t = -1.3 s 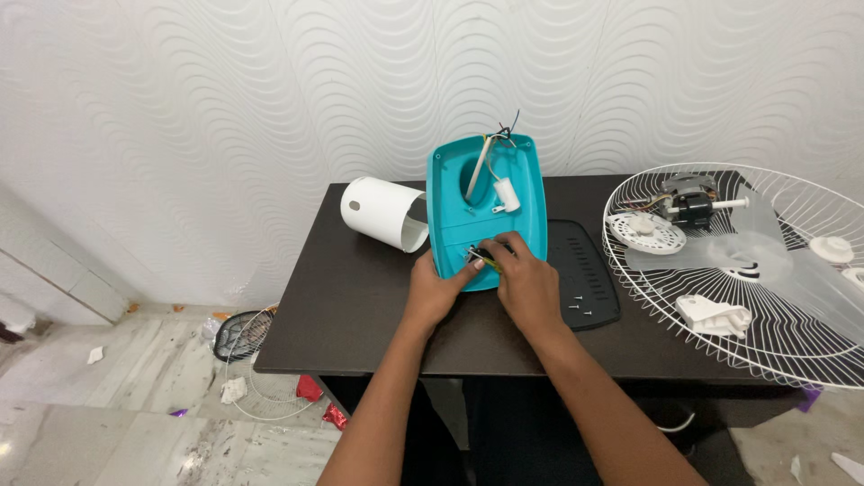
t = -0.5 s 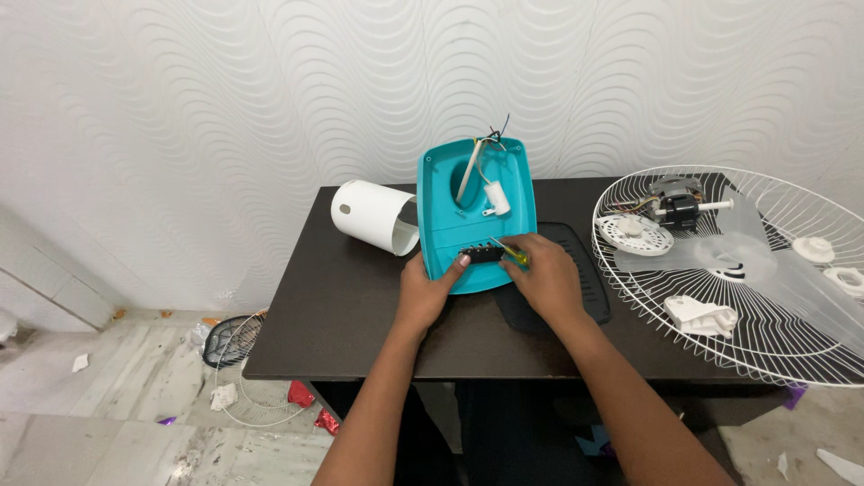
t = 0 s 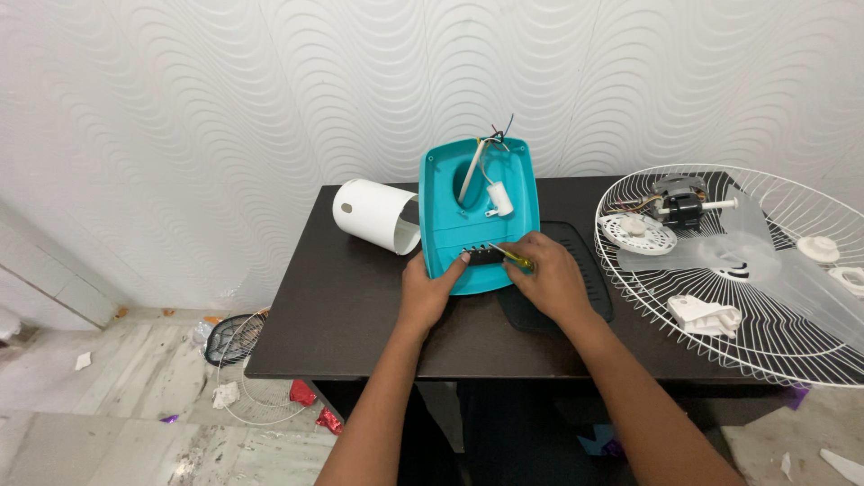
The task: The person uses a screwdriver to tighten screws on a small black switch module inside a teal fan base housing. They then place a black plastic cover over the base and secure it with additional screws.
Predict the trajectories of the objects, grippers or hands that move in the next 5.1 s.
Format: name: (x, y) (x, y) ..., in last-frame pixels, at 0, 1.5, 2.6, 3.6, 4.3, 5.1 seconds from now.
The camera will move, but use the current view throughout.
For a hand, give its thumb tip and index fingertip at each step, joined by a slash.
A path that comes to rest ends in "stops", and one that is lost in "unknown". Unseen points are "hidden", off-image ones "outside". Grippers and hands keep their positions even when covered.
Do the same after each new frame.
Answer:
yellow-handled screwdriver: (514, 258) (513, 253) (492, 263) (483, 264) stops
left hand: (468, 256)/(458, 254) (466, 257)/(459, 255) (474, 269)/(462, 256) (463, 267)/(439, 229) (465, 268)/(460, 247) (459, 263)/(458, 248)
right hand: (505, 267)/(499, 244) (506, 267)/(508, 244) (490, 277)/(488, 245) (497, 267)/(483, 246) (491, 263)/(482, 242) (492, 263)/(484, 241)

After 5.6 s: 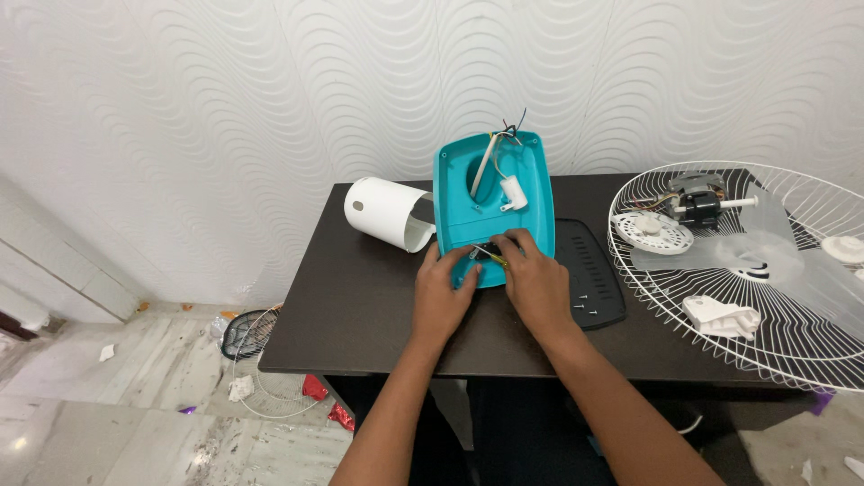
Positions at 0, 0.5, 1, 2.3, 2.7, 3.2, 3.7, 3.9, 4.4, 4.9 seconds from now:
teal fan base housing: (494, 208) (490, 209) (492, 209) (475, 215) stops
yellow-handled screwdriver: (494, 257) (494, 255) (496, 258) (593, 263) (622, 259) (582, 289) (576, 290) (578, 290) (580, 278) (577, 263)
right hand: (503, 259)/(497, 238) (499, 259)/(490, 238) (493, 261)/(495, 242) (577, 261)/(579, 241) (603, 265)/(603, 264) (590, 302)/(595, 293) (591, 300)/(591, 289) (590, 303)/(592, 290) (586, 291)/(593, 286) (567, 275)/(570, 266)

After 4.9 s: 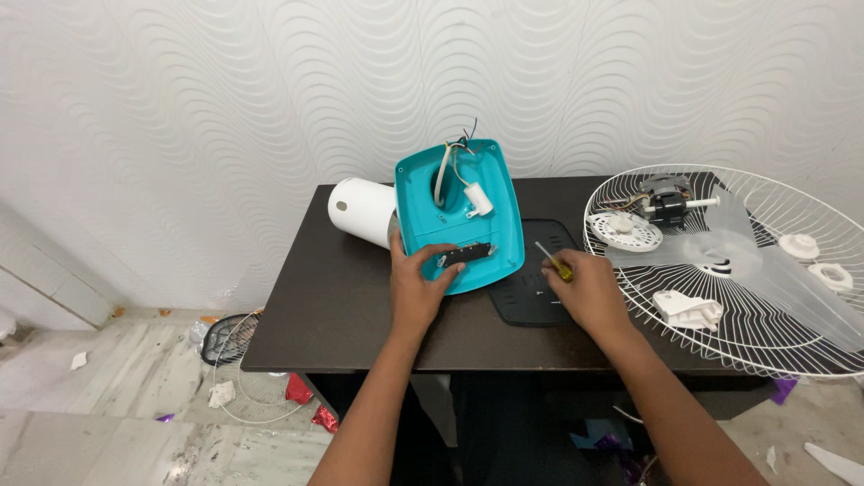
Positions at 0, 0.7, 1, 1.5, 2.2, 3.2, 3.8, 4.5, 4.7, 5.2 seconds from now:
yellow-handled screwdriver: (555, 262) (541, 281) (538, 267) (530, 247) (516, 254) (500, 249) stops
right hand: (546, 273)/(548, 265) (535, 293)/(541, 285) (527, 277)/(534, 271) (501, 251)/(506, 244) (499, 256)/(503, 248) (494, 255)/(503, 253) (501, 261)/(499, 251) (505, 258)/(499, 247) (502, 257)/(498, 248) (493, 257)/(503, 247)

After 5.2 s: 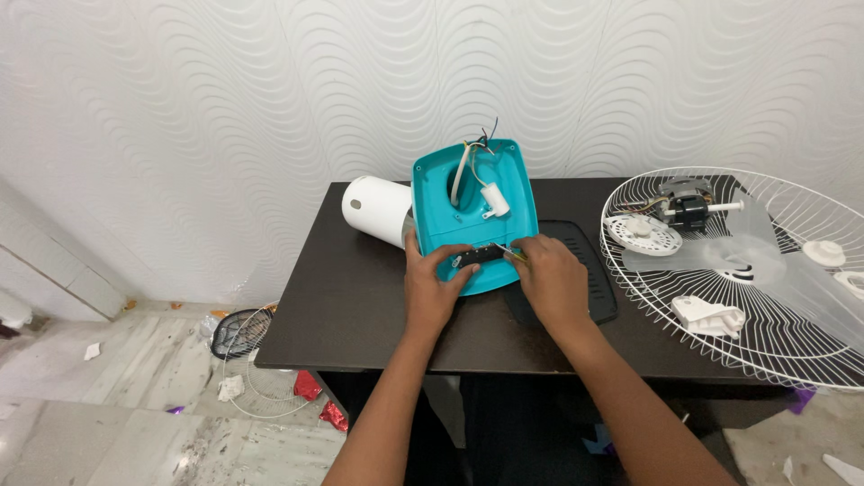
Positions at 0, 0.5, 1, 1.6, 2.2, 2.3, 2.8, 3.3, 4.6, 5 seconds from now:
yellow-handled screwdriver: (514, 255) (515, 256) (513, 258) (518, 264) (541, 270) (538, 274) (535, 271) (537, 272) (535, 260) (533, 261)
right hand: (508, 258)/(517, 248) (514, 259)/(513, 248) (514, 263)/(512, 251) (509, 263)/(519, 247) (536, 280)/(542, 262) (531, 279)/(537, 264) (529, 277)/(531, 263) (533, 278)/(542, 268) (528, 266)/(554, 274) (528, 264)/(554, 270)

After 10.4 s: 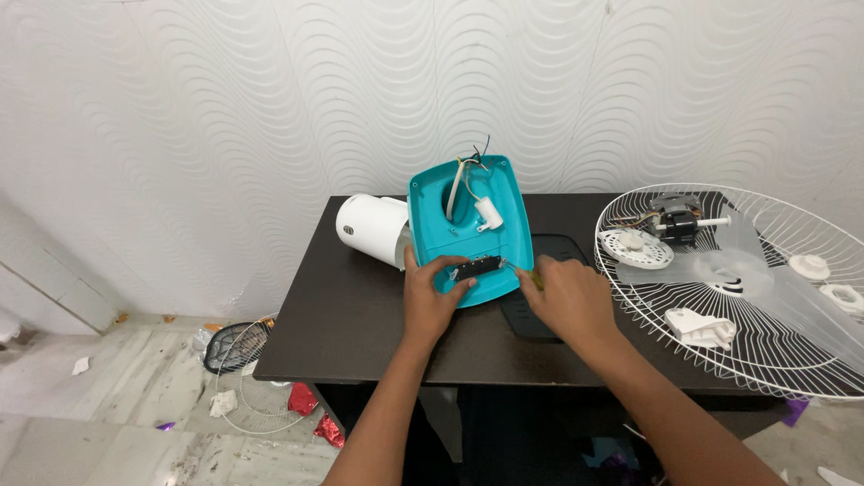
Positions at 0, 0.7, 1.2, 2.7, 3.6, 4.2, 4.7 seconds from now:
yellow-handled screwdriver: (527, 274) (519, 270) (519, 270) (560, 300) (562, 309) (567, 303) (516, 292)
right hand: (517, 274)/(544, 285) (523, 282)/(537, 280) (521, 276)/(535, 280) (564, 318)/(569, 300) (563, 320)/(567, 310) (568, 318)/(571, 307) (491, 302)/(496, 295)

